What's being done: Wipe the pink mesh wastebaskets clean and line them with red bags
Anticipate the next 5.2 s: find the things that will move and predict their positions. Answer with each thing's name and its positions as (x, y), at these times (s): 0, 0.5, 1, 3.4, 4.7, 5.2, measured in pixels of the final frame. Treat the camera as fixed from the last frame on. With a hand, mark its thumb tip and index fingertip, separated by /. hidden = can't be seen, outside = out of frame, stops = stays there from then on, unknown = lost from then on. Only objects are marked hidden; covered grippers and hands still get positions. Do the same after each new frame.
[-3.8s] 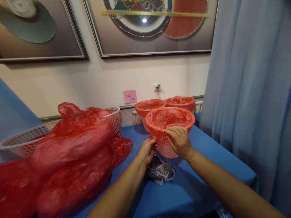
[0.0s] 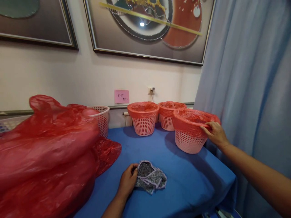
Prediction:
filled red trash bag: (45, 142) (45, 142) (45, 142) (71, 135) (114, 147) (114, 147)
pink mesh wastebasket: (10, 125) (10, 125) (10, 125) (10, 125) (10, 125) (6, 147)
filled red trash bag: hidden outside outside outside outside (5, 147)
left hand: (138, 168)/(140, 167) (138, 172)/(142, 170) (138, 175)/(142, 173) (59, 111)/(58, 110) (85, 137)/(82, 133) (19, 145)/(22, 144)
right hand: (201, 127)/(204, 126) (204, 131)/(206, 130) (200, 135)/(203, 126) (157, 166)/(154, 167) (156, 167)/(155, 169) (156, 167)/(154, 169)

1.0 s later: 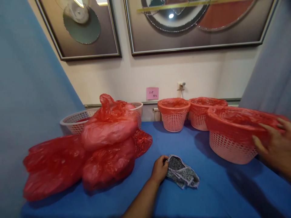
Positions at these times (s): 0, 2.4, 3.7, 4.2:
filled red trash bag: (110, 125) (122, 119) (148, 133) (148, 133)
pink mesh wastebasket: (77, 123) (77, 123) (77, 123) (93, 121)
filled red trash bag: (83, 120) (83, 120) (83, 120) (89, 122)
left hand: (167, 162)/(170, 161) (113, 101)/(112, 101) (127, 123)/(125, 119) (94, 122)/(96, 122)
right hand: (250, 136)/(255, 126) (185, 159)/(182, 159) (185, 160)/(182, 161) (184, 160)/(182, 161)

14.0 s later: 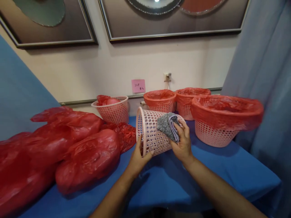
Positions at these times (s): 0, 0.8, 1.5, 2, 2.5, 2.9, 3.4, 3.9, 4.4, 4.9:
gray cleaning cloth: (169, 126) (167, 132) (186, 124) (159, 137) (164, 133) (157, 140) (172, 130) (184, 132) (177, 127) (161, 141)
pink mesh wastebasket: (156, 131) (161, 128) (159, 128) (163, 125) (162, 125) (163, 125) (156, 129) (157, 129) (160, 128) (163, 126)
left hand: (154, 150)/(147, 134) (156, 150)/(159, 148) (157, 149)/(157, 146) (158, 152)/(159, 150) (160, 151)/(161, 149) (153, 147)/(151, 140) (156, 153)/(159, 146) (155, 153)/(159, 146) (158, 154)/(163, 146) (160, 152)/(158, 147)
right hand: (170, 136)/(173, 123) (163, 145)/(170, 130) (183, 129)/(186, 122) (161, 151)/(158, 142) (167, 144)/(166, 133) (163, 150)/(158, 142) (171, 140)/(173, 129) (184, 128)/(187, 123) (177, 134)/(179, 124) (164, 156)/(159, 146)

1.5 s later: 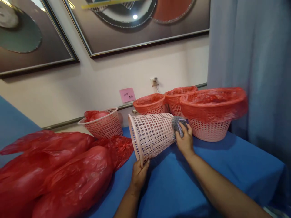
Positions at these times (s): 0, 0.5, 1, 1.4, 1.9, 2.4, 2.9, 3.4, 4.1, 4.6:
gray cleaning cloth: (180, 125) (151, 145) (156, 139) (150, 149) (165, 134) (180, 134) (169, 130) (153, 149) (154, 147) (172, 129)
left hand: (152, 159)/(153, 155) (154, 161)/(156, 159) (156, 160)/(158, 157) (147, 157)/(145, 150) (152, 163)/(155, 155) (151, 163)/(155, 154) (155, 164)/(159, 154) (156, 162)/(154, 156) (155, 163)/(157, 155) (153, 161)/(155, 152)
right hand: (177, 131)/(179, 123) (156, 160)/(149, 151) (161, 151)/(157, 140) (158, 159)/(150, 150) (166, 145)/(166, 134) (179, 129)/(181, 124) (171, 138)/(171, 127) (159, 166)/(151, 156) (159, 161)/(153, 150) (173, 135)/(173, 125)

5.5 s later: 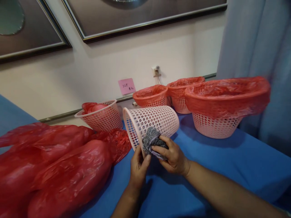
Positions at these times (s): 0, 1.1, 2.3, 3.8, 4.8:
gray cleaning cloth: (154, 144) (182, 127) (152, 146) (159, 139) (178, 129)
left hand: (150, 150)/(149, 141) (147, 153)/(151, 149) (147, 152)/(148, 145) (157, 159)/(162, 155) (147, 150)/(148, 145)
right hand: (159, 159)/(151, 150) (181, 124)/(184, 117) (158, 161)/(150, 150) (164, 153)/(159, 140) (178, 127)/(181, 120)

